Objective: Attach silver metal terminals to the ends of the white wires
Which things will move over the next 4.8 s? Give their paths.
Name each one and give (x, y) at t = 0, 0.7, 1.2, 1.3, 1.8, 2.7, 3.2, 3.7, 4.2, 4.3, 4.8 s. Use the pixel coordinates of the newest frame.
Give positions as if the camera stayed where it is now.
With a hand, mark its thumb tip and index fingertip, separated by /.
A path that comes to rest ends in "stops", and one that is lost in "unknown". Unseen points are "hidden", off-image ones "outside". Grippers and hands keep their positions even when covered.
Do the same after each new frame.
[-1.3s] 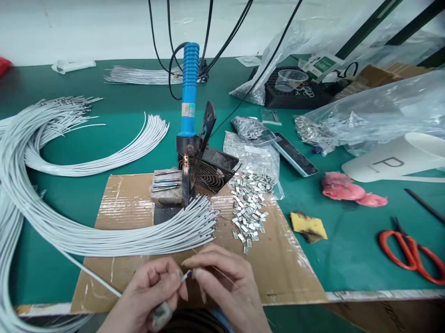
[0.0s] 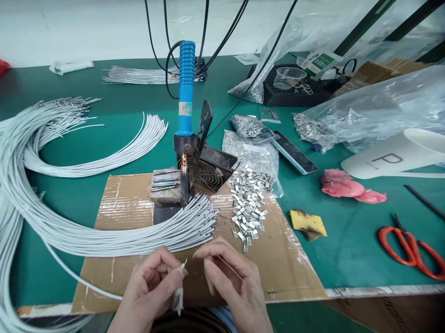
white wire: (73, 275) (63, 279) (58, 283) (58, 284) (70, 273) (62, 276) (58, 279) (62, 274) (61, 272) (62, 271) (64, 270)
thin solder wire: (231, 267) (222, 280) (222, 279) (223, 280) (215, 293) (233, 276) (212, 260) (220, 283) (284, 277) (279, 276) (277, 268)
silver metal terminal: hidden hidden hidden hidden hidden hidden hidden hidden (246, 248) (245, 250) (237, 237)
left hand: (186, 264)/(179, 281) (189, 270)/(178, 286) (187, 271)/(182, 294) (186, 272)/(183, 295) (188, 261)/(184, 282) (193, 257)/(180, 269) (188, 257)/(178, 265) (199, 270)/(183, 278) (185, 251)/(176, 260) (187, 250)/(179, 259) (189, 250)/(181, 261)
right hand: (200, 256)/(194, 258) (188, 272)/(181, 272) (194, 273)/(187, 288) (194, 273)/(188, 289) (195, 269)/(186, 274) (209, 242)/(210, 278) (212, 263)/(203, 289) (189, 258)/(198, 285) (252, 251)/(249, 244) (249, 252)/(246, 246) (242, 246)/(241, 241)

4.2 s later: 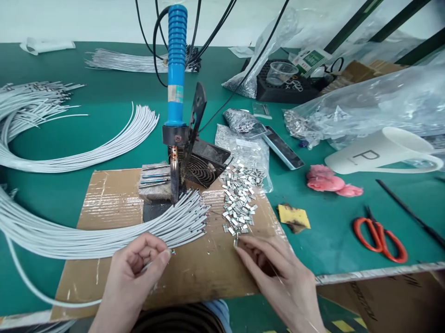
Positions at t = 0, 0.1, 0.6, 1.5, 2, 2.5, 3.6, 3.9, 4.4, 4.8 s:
white wire: (29, 284) (31, 283) (33, 281) (45, 270) (42, 271) (41, 270) (46, 264) stops
thin solder wire: (271, 269) (267, 269) (265, 261) (211, 278) (230, 259) (219, 264) (220, 275) (221, 275) (231, 269) (229, 271)
silver metal terminal: (236, 242) (235, 244) (228, 233) (182, 253) (199, 249) (188, 258) (188, 254) (186, 257) (199, 256) (187, 253)
left hand: (175, 250)/(165, 259) (177, 248)/(168, 258) (179, 248)/(170, 260) (176, 248)/(175, 261) (184, 246)/(172, 258) (175, 246)/(172, 260) (191, 246)/(174, 260) (189, 245)/(174, 263) (184, 249)/(174, 261) (190, 257)/(179, 263)
right hand: (241, 245)/(239, 239) (238, 246)/(236, 240) (232, 241)/(232, 236) (182, 255)/(178, 262) (197, 239)/(198, 248) (187, 248)/(183, 251) (194, 257)/(185, 249) (191, 259)/(185, 252) (200, 250)/(198, 250) (191, 247)/(188, 254)

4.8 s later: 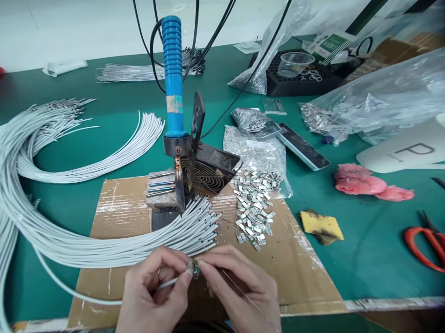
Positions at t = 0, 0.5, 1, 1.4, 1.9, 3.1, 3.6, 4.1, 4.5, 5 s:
white wire: (56, 278) (56, 281) (54, 284) (53, 274) (55, 264) stops
thin solder wire: (243, 293) (240, 295) (241, 283) (223, 254) (218, 246) stops
silver metal terminal: (196, 269) (195, 268) (191, 244) (185, 225) (184, 217) stops
left hand: (199, 274)/(187, 280) (196, 272)/(186, 280) (186, 246)/(178, 253) (177, 227)/(173, 237) (180, 218)/(175, 226) (174, 216)/(174, 225) (174, 217)/(175, 226) (175, 219)/(175, 224) (173, 219)/(175, 226) (174, 220)/(175, 228)
right hand: (200, 261)/(197, 271) (199, 263)/(195, 269) (221, 240)/(213, 241) (202, 233)/(206, 251) (196, 227)/(204, 242) stops

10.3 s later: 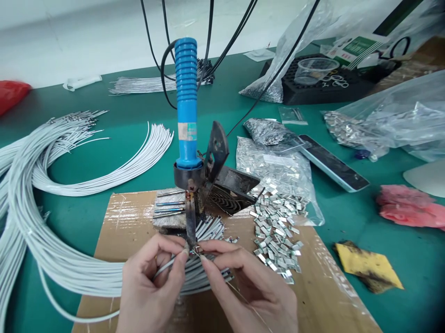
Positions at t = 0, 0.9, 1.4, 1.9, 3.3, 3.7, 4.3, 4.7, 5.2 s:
white wire: (52, 302) (51, 304) (39, 324) outside (49, 321) stops
white wire: hidden hidden hidden hidden (138, 311) (124, 317) (87, 332) (88, 326) outside
thin solder wire: (236, 292) (236, 296) (268, 275) (315, 311) (315, 323) outside outside (279, 330) outside
silver metal terminal: (195, 250) (195, 250) (197, 270) hidden hidden hidden hidden hidden hidden
left hand: (191, 252)/(184, 259) (183, 252)/(183, 261) (187, 270)/(182, 284) (164, 321)/(178, 308) (107, 324)/(122, 311) unknown
right hand: (204, 259)/(208, 278) (207, 257)/(208, 279) (281, 262)/(263, 270) (322, 294)/(285, 304) (267, 279)/(267, 280) (266, 294)/(263, 297) (200, 316)/(194, 309) (241, 284)/(235, 290) (277, 287)/(270, 283)

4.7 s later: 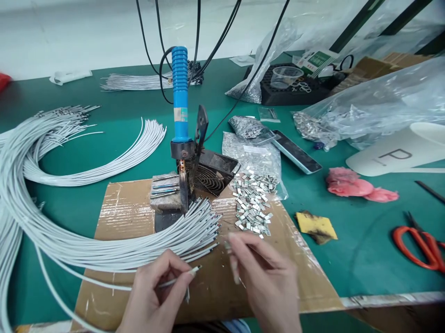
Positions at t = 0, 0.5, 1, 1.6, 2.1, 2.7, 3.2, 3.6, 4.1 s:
white wire: (99, 282) (101, 289) (92, 294) (90, 297) (113, 289) (108, 310) (92, 307) (90, 308) (83, 316)
thin solder wire: (250, 264) (302, 281) (238, 284) (241, 282) (297, 276) (267, 318) (247, 309) (248, 305) (252, 311)
left hand: (192, 268)/(189, 286) (213, 289)/(208, 312) (194, 260)/(190, 280) (196, 266)/(190, 286) (212, 291)/(211, 304) (217, 294)/(207, 311) (213, 293)/(201, 306) (215, 295)/(199, 311) (205, 289)/(197, 308)
right hand: (224, 238)/(220, 245) (252, 244)/(248, 242) (199, 266)/(190, 262) (212, 261)/(197, 262) (315, 259)/(264, 273) (225, 290)/(216, 294) (211, 295)/(199, 294) (209, 296)/(199, 296) (213, 291)/(208, 310)

